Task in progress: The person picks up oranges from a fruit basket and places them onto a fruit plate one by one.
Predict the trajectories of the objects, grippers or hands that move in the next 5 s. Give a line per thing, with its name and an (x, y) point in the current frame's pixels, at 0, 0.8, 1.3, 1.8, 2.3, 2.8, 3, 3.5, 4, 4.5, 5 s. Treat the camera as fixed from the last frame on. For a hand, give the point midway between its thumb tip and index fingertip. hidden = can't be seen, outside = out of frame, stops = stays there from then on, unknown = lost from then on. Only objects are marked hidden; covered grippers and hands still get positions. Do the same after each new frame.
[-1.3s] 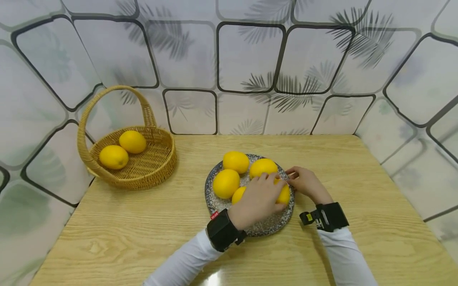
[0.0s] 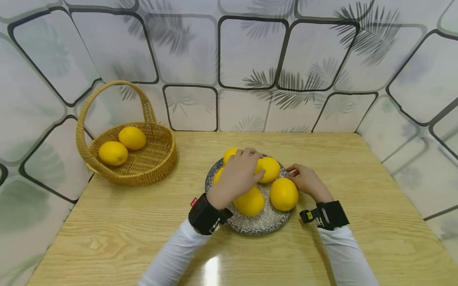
yellow orange: (113, 153) (113, 153) (113, 153) (111, 154) (118, 153) (125, 153) stops
left hand: (263, 163) (181, 126) (133, 137) (124, 142) (125, 143) (130, 146) (131, 146) unknown

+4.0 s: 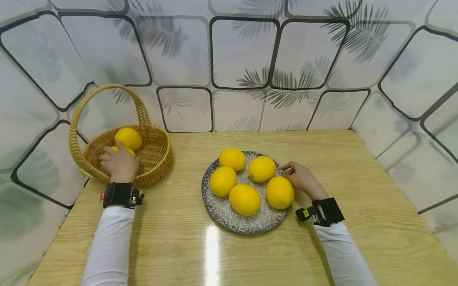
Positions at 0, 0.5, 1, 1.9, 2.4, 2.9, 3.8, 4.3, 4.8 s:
yellow orange: (122, 156) (122, 156) (122, 155) (122, 155) (123, 155) (124, 156) (149, 148) (177, 148) (214, 156)

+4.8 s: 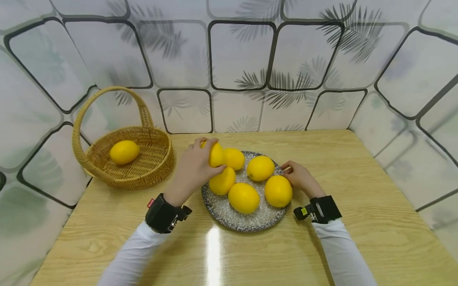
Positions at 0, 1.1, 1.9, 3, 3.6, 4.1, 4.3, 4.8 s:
yellow orange: (213, 155) (248, 173) stops
left hand: (222, 153) (256, 173) (255, 173) (254, 174) (254, 173) (253, 171) (251, 169) (246, 166)

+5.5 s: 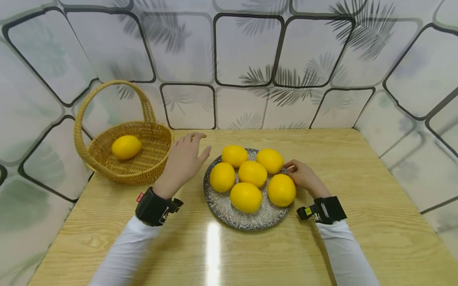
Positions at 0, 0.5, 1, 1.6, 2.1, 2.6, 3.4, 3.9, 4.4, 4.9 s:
yellow orange: (127, 147) (127, 147) (127, 146) (127, 146) (129, 147) (136, 153) (139, 149) (158, 139) (190, 159) (218, 185)
left hand: (208, 142) (160, 127) (136, 129) (136, 139) (140, 142) (146, 144) (150, 143) (167, 138) (200, 159) (228, 184)

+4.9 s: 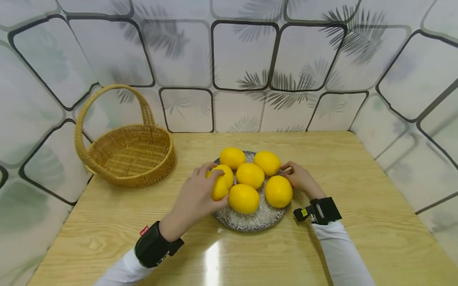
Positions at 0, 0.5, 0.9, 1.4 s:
yellow orange: (216, 187) (221, 197) (226, 201) (225, 202)
left hand: (226, 185) (230, 195) (234, 197) unknown

